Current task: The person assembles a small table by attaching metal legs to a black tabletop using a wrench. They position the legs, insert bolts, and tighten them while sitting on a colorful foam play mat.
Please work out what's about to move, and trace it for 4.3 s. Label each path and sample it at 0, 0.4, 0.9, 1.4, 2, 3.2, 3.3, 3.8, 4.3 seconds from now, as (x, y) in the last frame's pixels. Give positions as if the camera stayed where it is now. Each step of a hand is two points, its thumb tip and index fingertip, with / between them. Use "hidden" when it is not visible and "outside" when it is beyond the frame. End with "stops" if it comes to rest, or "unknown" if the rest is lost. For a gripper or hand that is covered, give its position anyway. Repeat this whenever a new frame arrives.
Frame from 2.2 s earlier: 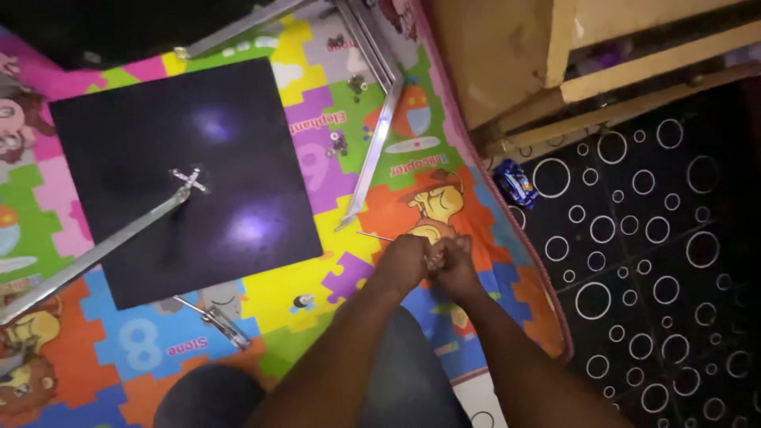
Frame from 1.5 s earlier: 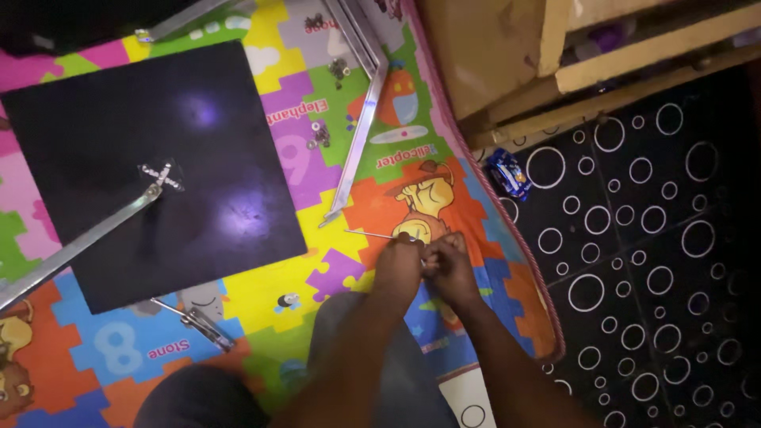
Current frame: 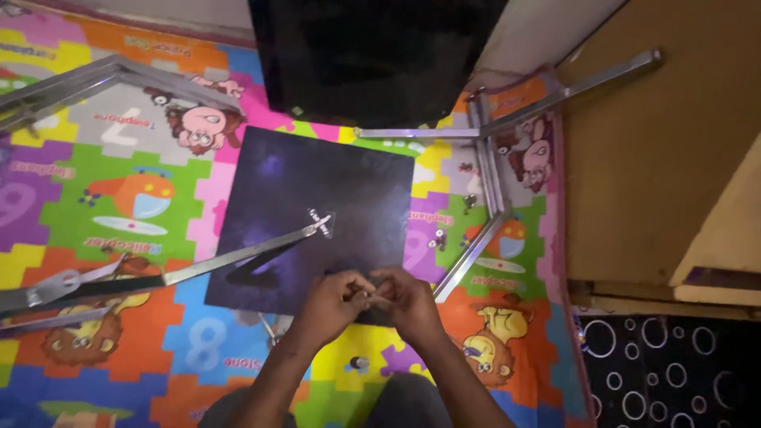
bent chrome table leg with round foot: (490, 128) (490, 128) (498, 130) (503, 120) (436, 269) (354, 331) (349, 332) (344, 323) (336, 322)
left hand: (366, 298)/(368, 293) (375, 301)/(373, 275) (345, 308)/(344, 295) (363, 266)/(361, 252) (436, 295)/(429, 243) (400, 386)/(405, 364) (394, 382)/(403, 365) (384, 381)/(401, 359) (368, 382)/(388, 359)
right hand: (372, 303)/(375, 289) (411, 272)/(410, 271) (529, 120)/(541, 113) (557, 99)/(551, 98) (488, 261)/(479, 258) (336, 222)/(332, 219) (334, 223)/(332, 220) (325, 230)/(322, 224) (323, 232)/(320, 223)

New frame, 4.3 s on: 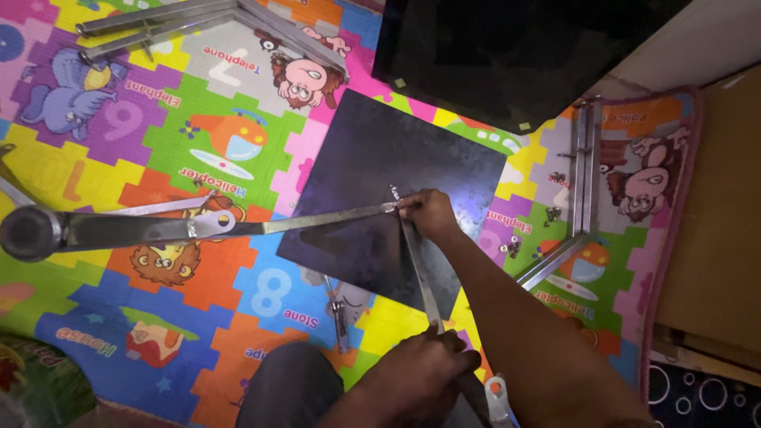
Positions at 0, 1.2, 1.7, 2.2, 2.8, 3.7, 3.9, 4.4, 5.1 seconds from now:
bent chrome table leg with round foot: (434, 319) (414, 323) (416, 323) (419, 309) (418, 326) (421, 330) stops
left hand: (448, 384)/(471, 366) (431, 400)/(441, 368) (436, 398)/(443, 369) (440, 402)/(452, 382) (453, 407)/(463, 388) (469, 408)/(467, 395) (472, 404)/(469, 396) (464, 412)/(469, 395) (470, 400)/(479, 381)

